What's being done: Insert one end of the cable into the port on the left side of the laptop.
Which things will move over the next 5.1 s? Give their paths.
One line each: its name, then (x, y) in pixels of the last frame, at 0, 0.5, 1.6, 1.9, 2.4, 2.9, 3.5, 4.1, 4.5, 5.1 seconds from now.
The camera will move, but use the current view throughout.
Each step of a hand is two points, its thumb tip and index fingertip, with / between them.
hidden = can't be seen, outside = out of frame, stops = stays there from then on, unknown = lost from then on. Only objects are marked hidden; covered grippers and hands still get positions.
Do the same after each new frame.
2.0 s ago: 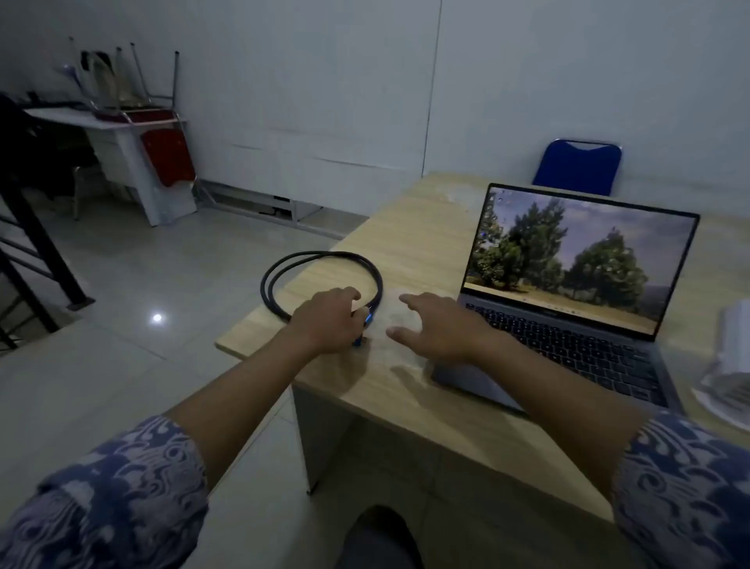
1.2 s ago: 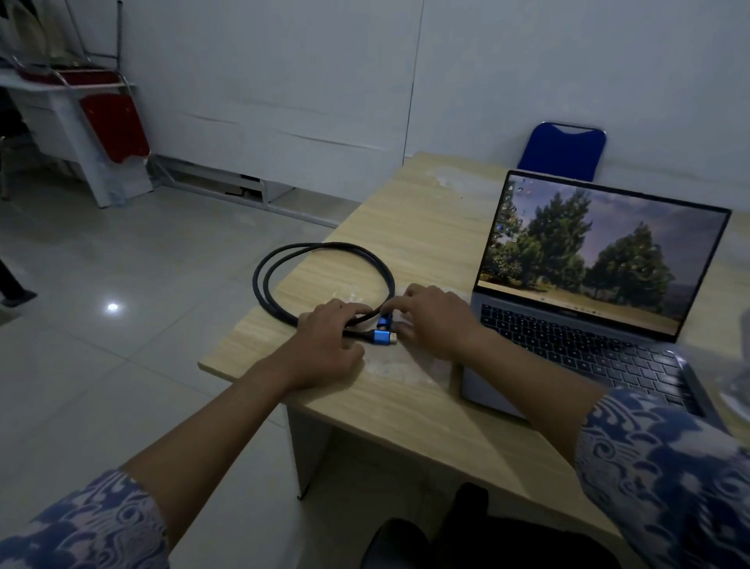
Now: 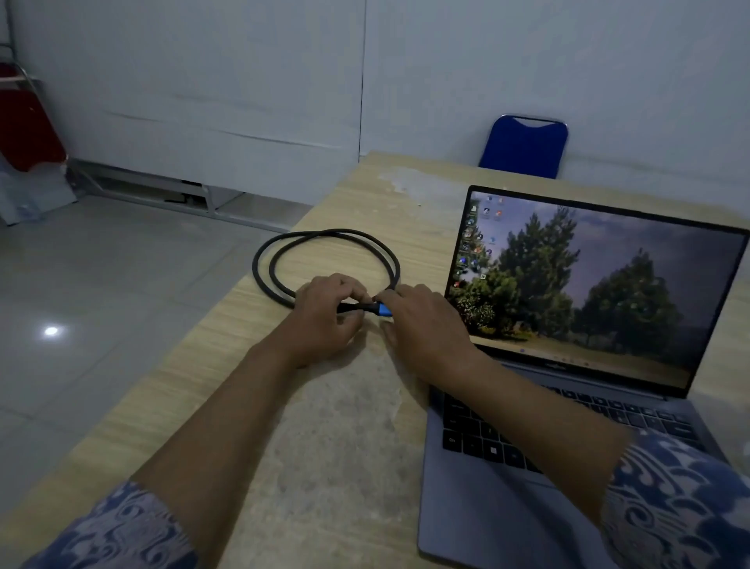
black cable with blue plugs: (325, 263) (319, 263) (307, 275) (303, 280) (311, 278) (298, 293) (294, 297) stops
left hand: (361, 315)/(368, 304) (365, 305)/(371, 305) (388, 325)/(402, 327) (395, 342)/(404, 339) (406, 362)/(412, 353) (401, 361)/(412, 348) (404, 371)/(415, 359) stops
right hand: (382, 316)/(380, 298) (383, 315)/(384, 305) (443, 388)/(453, 348) (417, 449)/(459, 402) (403, 491)/(457, 425) (402, 488)/(446, 420) (404, 477)/(450, 420) (404, 478)/(448, 420) (401, 480)/(447, 409) (398, 481)/(445, 412)

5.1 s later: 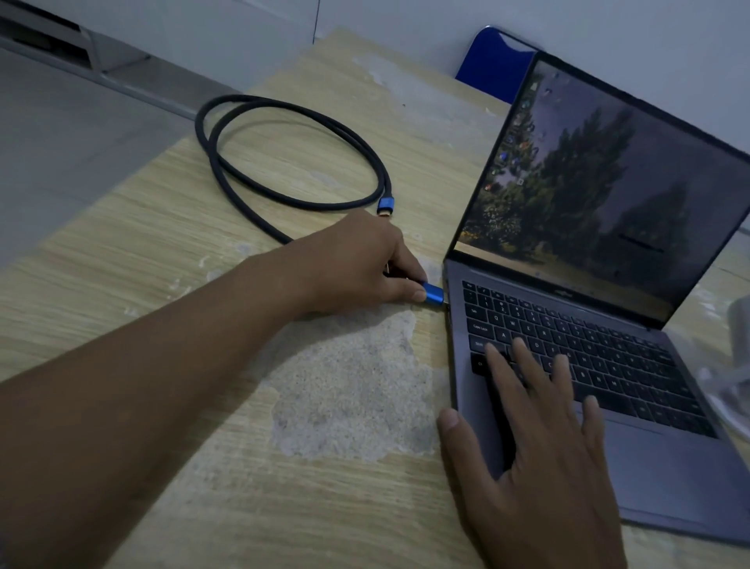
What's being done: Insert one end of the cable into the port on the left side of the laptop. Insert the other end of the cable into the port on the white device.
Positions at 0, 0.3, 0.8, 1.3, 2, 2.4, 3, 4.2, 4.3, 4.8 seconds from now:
black cable with blue plugs: (292, 165) (290, 165) (291, 167) (296, 163) (303, 167) (304, 165) (304, 164) (305, 155) (305, 155) (303, 164)
left hand: (428, 289)/(436, 275) (431, 285)/(440, 279) (432, 287)/(438, 282) (434, 292)/(444, 281) (439, 301)/(445, 272) (438, 298)/(446, 281) (436, 300)/(443, 282) (354, 188)/(354, 175) (330, 187)/(321, 159) (269, 169)/(211, 140)
right hand: (445, 411)/(481, 333) (445, 415)/(465, 337) (447, 412)/(459, 339) (449, 411)/(459, 340) (450, 413)/(463, 338) (447, 410)/(463, 339) (446, 407)/(458, 337) (471, 404)/(477, 339) (471, 366)/(464, 302) (366, 187)/(385, 179)

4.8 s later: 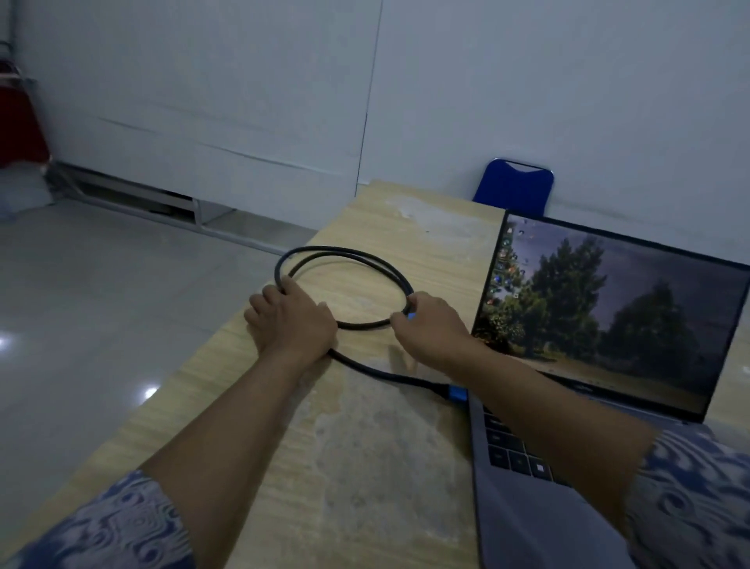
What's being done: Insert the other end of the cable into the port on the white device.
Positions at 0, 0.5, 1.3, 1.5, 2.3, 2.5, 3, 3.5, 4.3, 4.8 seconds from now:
black cable with blue plugs: (346, 296) (356, 297) (357, 225) (352, 218) (458, 222) (466, 225) (439, 269) (431, 271) (618, 138) (653, 257)
left hand: (322, 302)/(283, 286) (312, 290)/(287, 292) (339, 275)/(316, 245) (456, 290)/(419, 242) (559, 150)/(570, 151) (550, 119)/(566, 116) (547, 210)/(586, 180) (539, 164)/(577, 112) (554, 159)/(577, 188) (622, 357)/(606, 469)
right hand: (391, 310)/(408, 300) (417, 292)/(415, 304) (434, 190)/(424, 178) (429, 173)/(415, 165) outside (717, 558)/outside outside outside outside outside/(724, 233)

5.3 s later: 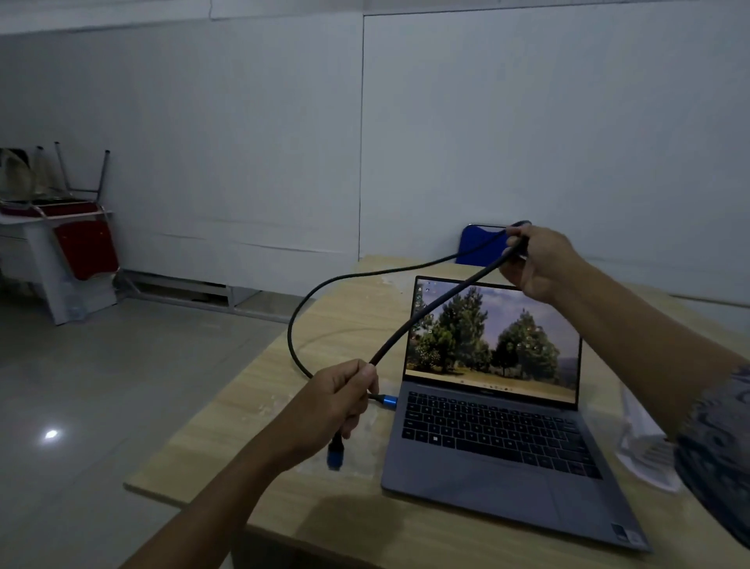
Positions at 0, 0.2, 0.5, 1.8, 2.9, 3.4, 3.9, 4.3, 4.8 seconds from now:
black cable with blue plugs: (445, 260) (491, 283) (535, 318) (613, 374) (646, 396) (654, 399) stops
left hand: (373, 369)/(374, 396) (384, 372)/(390, 398) (443, 377)/(450, 401) outside (677, 469)/(686, 475) (698, 463)/(716, 470) (688, 448)/(679, 459) (669, 470)/(674, 482) (692, 454)/(683, 463)
right hand: (519, 229)/(506, 232) (552, 256)/(535, 257) (584, 288)/(567, 291) outside (736, 567)/outside (749, 564)/outside outside outside outside

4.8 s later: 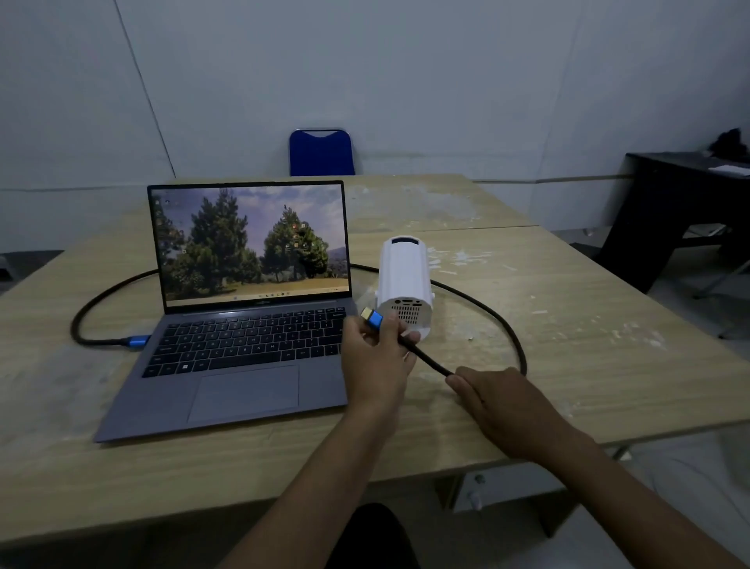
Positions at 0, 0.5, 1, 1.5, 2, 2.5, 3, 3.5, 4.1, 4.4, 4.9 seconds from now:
left hand: (390, 309)/(389, 319) (416, 322)/(410, 329) (392, 272)/(386, 303) (424, 258)/(370, 270) (422, 261)/(378, 279) (420, 262)/(369, 272) (420, 262)/(368, 271) (419, 261)/(369, 271) (419, 263)/(371, 273) stops
right hand: (453, 376)/(463, 398) (413, 346)/(402, 355) (414, 334)/(397, 355) (420, 318)/(405, 342) (425, 315)/(409, 338) (424, 315)/(408, 339) (427, 314)/(411, 338) (427, 314)/(410, 337) (426, 316)/(407, 338) (425, 312)/(408, 335) (423, 310)/(408, 332)

